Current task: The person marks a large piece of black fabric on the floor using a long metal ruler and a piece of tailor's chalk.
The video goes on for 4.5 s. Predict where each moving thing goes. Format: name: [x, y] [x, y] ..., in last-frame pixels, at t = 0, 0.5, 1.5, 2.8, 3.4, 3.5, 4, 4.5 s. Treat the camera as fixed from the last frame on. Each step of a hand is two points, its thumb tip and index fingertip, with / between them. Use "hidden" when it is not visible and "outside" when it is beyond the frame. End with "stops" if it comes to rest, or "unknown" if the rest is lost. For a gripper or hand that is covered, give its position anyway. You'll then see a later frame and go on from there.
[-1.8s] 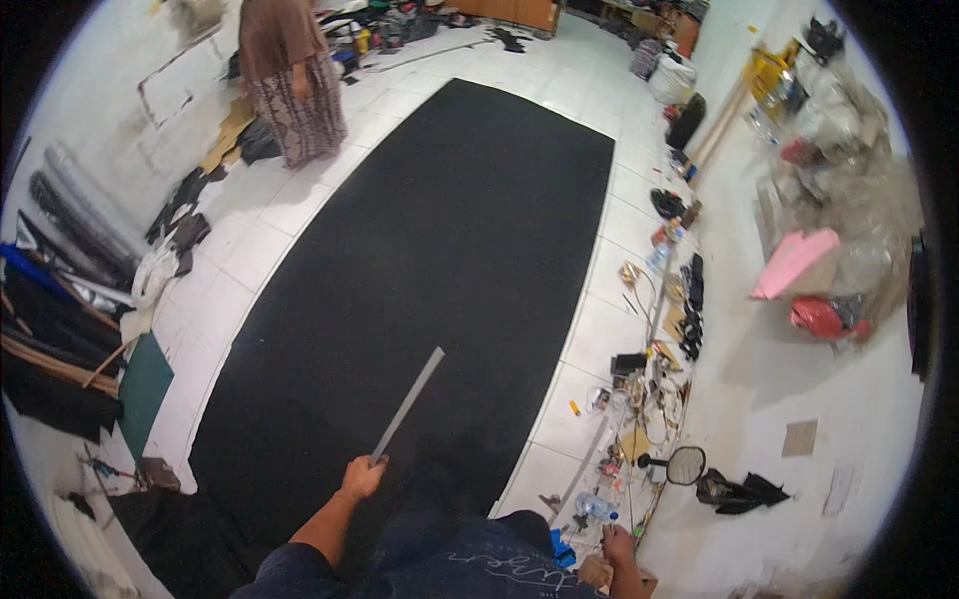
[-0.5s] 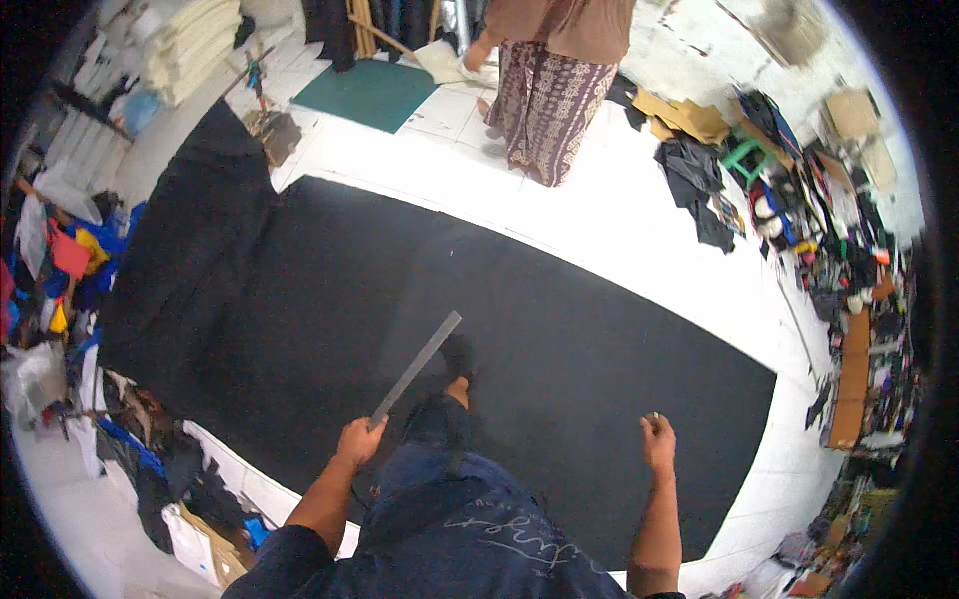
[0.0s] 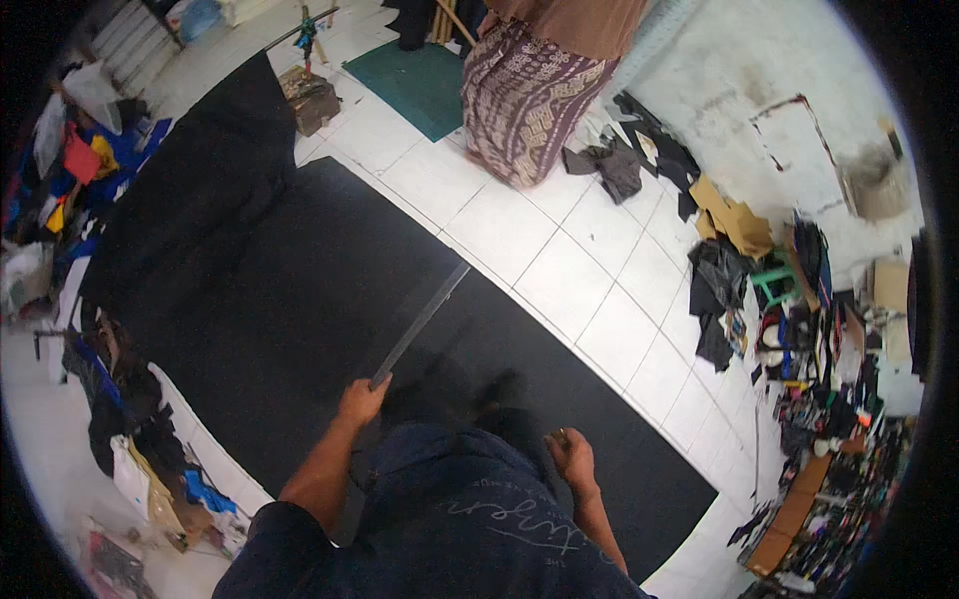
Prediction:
long metal ruler: [402, 346] [447, 394] [381, 237] [449, 289] [457, 278] stops
thin yellow tailor's chalk: [560, 436] [570, 254] hidden hidden [439, 237] [440, 237] [440, 245] [430, 232]
left hand: [389, 377]/[373, 388] [477, 361]/[461, 375] [441, 201]/[416, 195] [512, 261]/[507, 268] [479, 256]/[459, 261] [478, 254]/[457, 260] stops
right hand: [549, 440]/[559, 438] [569, 292]/[568, 270] [496, 164]/[487, 156] [482, 242]/[475, 248] [440, 236]/[438, 240] [443, 236]/[440, 239] [443, 244]/[441, 246] [433, 236]/[431, 237]

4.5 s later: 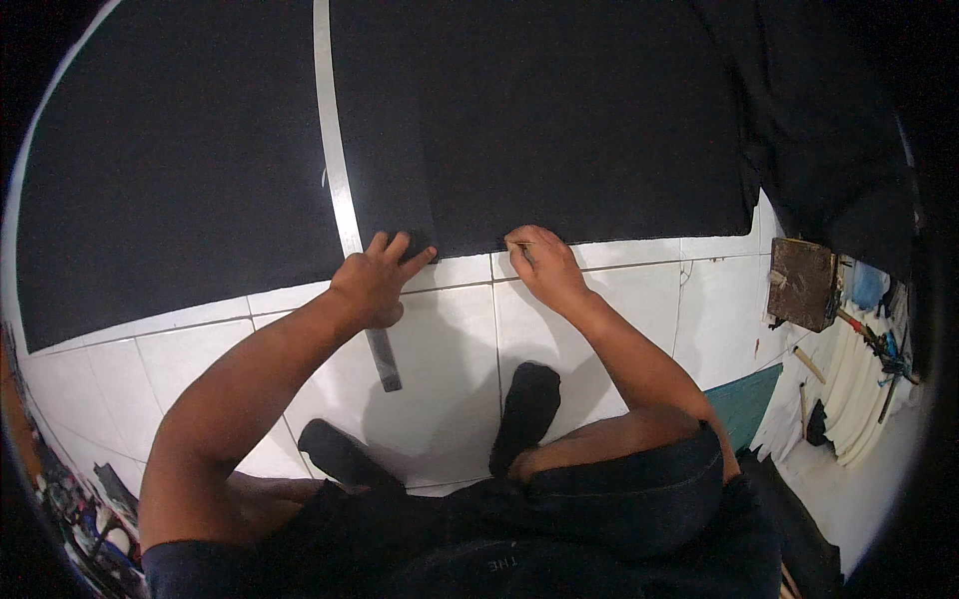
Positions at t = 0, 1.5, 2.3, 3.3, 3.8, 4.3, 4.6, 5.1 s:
long metal ruler: [336, 172] [324, 135] [342, 133] [430, 95] [521, 84] [497, 90] [498, 88] [480, 71]
thin yellow tailor's chalk: [521, 249] [464, 314] [440, 330] hidden hidden hidden hidden hidden
large black fabric: [414, 93] [414, 93] [414, 93] [414, 93] [414, 93] [413, 10] [412, 9] [395, 8]
left hand: [396, 310]/[427, 251] [390, 297]/[345, 254] [402, 282]/[388, 254] [452, 249]/[439, 234] [441, 236]/[410, 212] [434, 242]/[409, 218] [421, 232]/[412, 224] [353, 223]/[349, 226]
right hand: [507, 248]/[508, 243] [467, 323]/[458, 314] [435, 346]/[440, 328] [479, 309]/[494, 303] [517, 297]/[534, 293] [498, 304]/[516, 287] [500, 306]/[529, 268] [487, 294]/[517, 252]

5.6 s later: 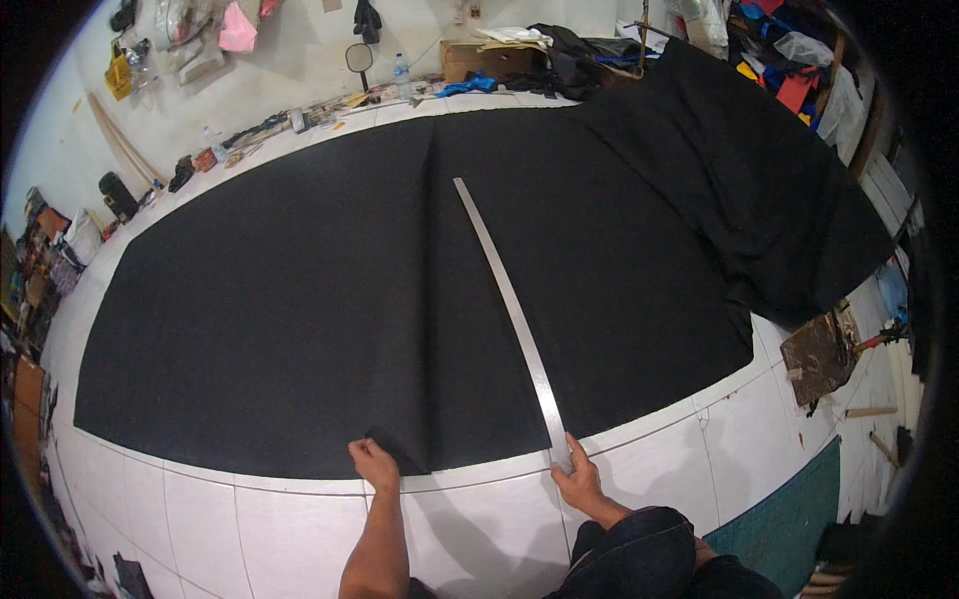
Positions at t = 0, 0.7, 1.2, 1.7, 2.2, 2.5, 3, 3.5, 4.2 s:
long metal ruler: [518, 317] [471, 305] stops
large black fabric: [442, 282] [436, 282] [447, 283] [468, 317] [456, 282] [448, 279] [447, 277] [461, 294] [470, 299]
left hand: [368, 440]/[367, 442] [356, 450]/[350, 443] [367, 447]/[361, 424] [435, 443]/[430, 416] [387, 428]/[366, 417] [366, 427]/[341, 426] [386, 433]/[359, 408] [387, 427]/[350, 413] [473, 457]/[470, 443]
right hand: [551, 470]/[569, 438] [494, 437]/[513, 407] [489, 417]/[511, 386] [529, 414]/[532, 407] [503, 455]/[499, 434] [499, 451]/[495, 429] [496, 444]/[492, 424] [507, 459]/[502, 442] [511, 465]/[501, 448]

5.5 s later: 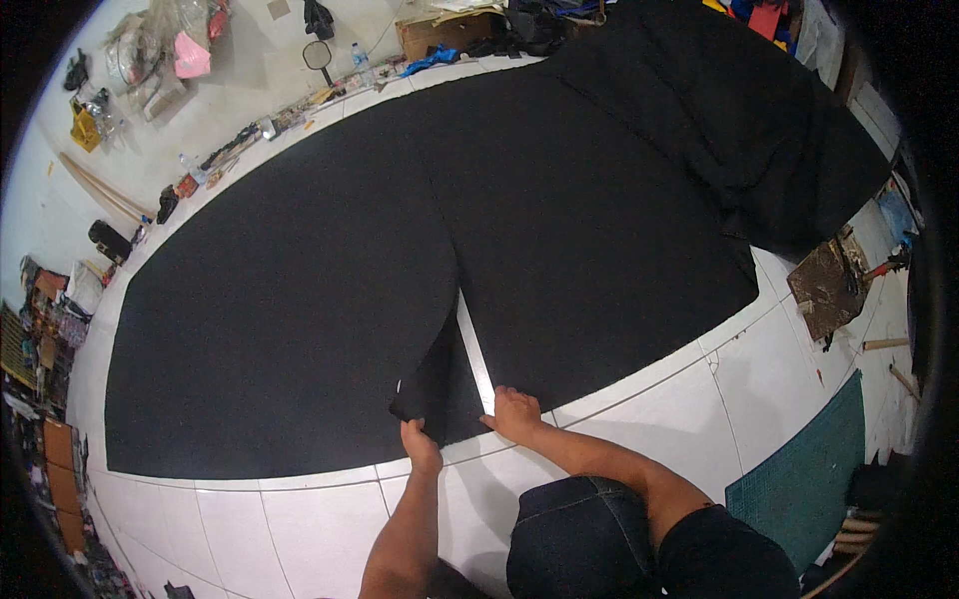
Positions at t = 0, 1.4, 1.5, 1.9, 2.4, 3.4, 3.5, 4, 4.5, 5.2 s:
long metal ruler: [465, 319] [469, 352] [472, 351] [473, 352] [447, 261] [446, 275] [446, 276] [448, 289] [447, 291] [440, 283]
thin yellow tailor's chalk: hidden hidden hidden hidden hidden hidden hidden [493, 388] [489, 381] [480, 222]
left hand: [419, 420]/[419, 410] [439, 425]/[438, 412] [445, 423]/[445, 411] [444, 424]/[442, 409] [450, 427]/[448, 416] [473, 444]/[469, 432] [474, 444]/[469, 431] [474, 444]/[470, 431] [472, 442]/[470, 431] [493, 432]/[481, 414]
right hand: [483, 420]/[501, 399] [480, 428]/[501, 399] [484, 424]/[502, 398] [484, 419]/[506, 392] [478, 385]/[496, 382] [475, 409]/[495, 385] [476, 410]/[495, 384] [484, 409]/[495, 381] [487, 399]/[492, 380] [485, 249]/[491, 228]

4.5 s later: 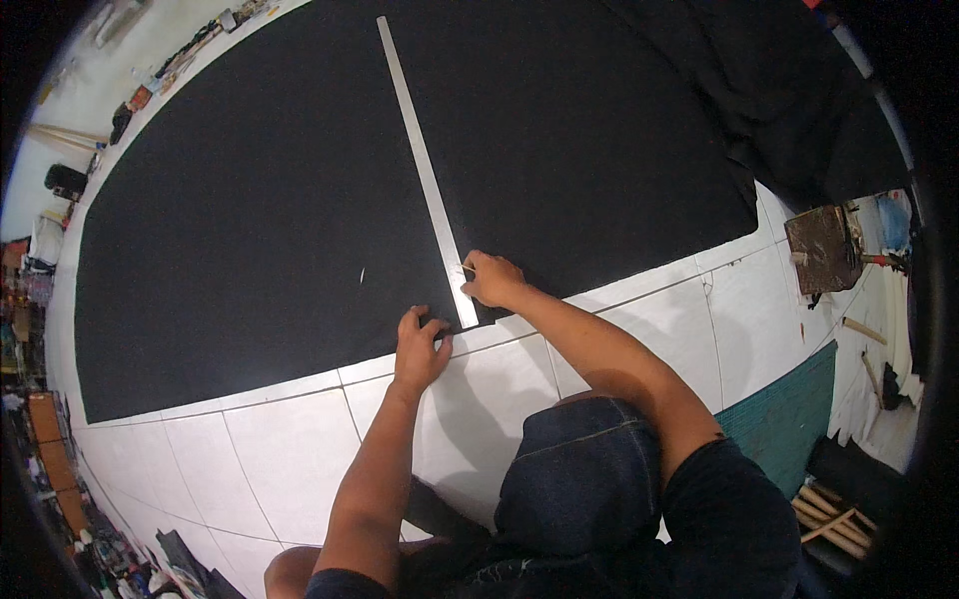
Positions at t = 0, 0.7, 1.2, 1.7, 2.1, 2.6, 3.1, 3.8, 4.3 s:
long metal ruler: [424, 168] [417, 157] [417, 157] [424, 151] [419, 145] stops
thin yellow tailor's chalk: [469, 270] [473, 84] [500, 233] [467, 237] [471, 243] [473, 242] [477, 241] [460, 256] [461, 254]
left hand: [449, 340]/[446, 327] [472, 329]/[459, 307] [468, 328]/[450, 303] [470, 328]/[451, 308] stops
right hand: [466, 290]/[472, 270] [478, 114]/[486, 92] [496, 252]/[510, 242] [452, 256]/[462, 248] [449, 255]/[458, 250] [451, 251]/[455, 257] [453, 250]/[456, 258] [444, 272]/[457, 262] [440, 259]/[450, 266]

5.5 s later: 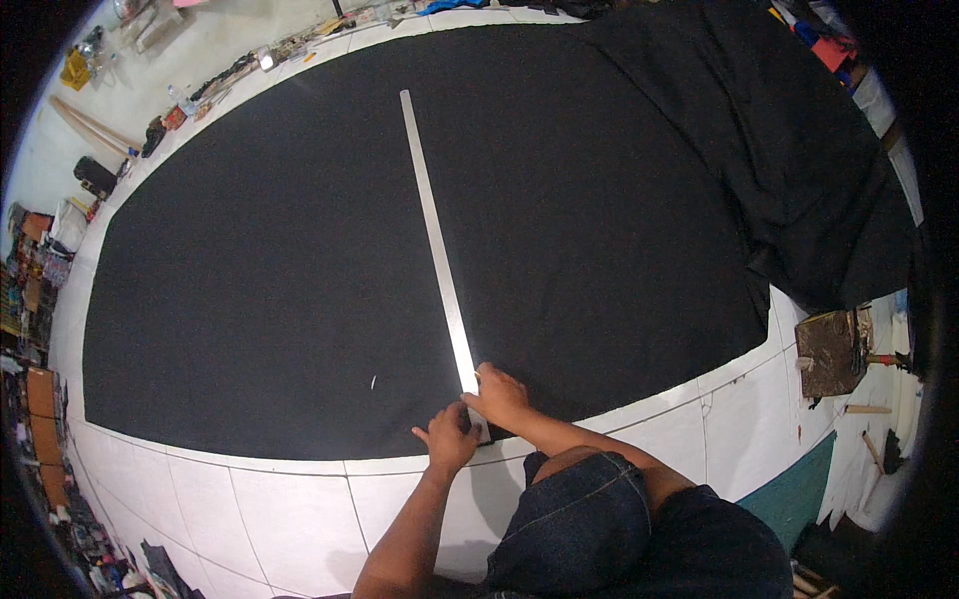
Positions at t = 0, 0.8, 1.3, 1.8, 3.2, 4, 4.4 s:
long metal ruler: [441, 262] [450, 266] [445, 264] [470, 258] [548, 228] stops
thin yellow tailor's chalk: [479, 377] [496, 359] [493, 361] hidden [524, 393] [495, 438] [490, 432]
left hand: [477, 428]/[464, 408] [488, 426]/[465, 412] [485, 421]/[466, 409] [482, 420]/[469, 411] [468, 450]/[465, 422] [464, 435]/[466, 428] [462, 434]/[463, 426]
right hand: [468, 395]/[484, 378] [488, 380]/[502, 363] [486, 387]/[502, 367] [503, 364]/[519, 362] [529, 369]/[522, 377] [495, 443]/[492, 436] [492, 436]/[487, 429]

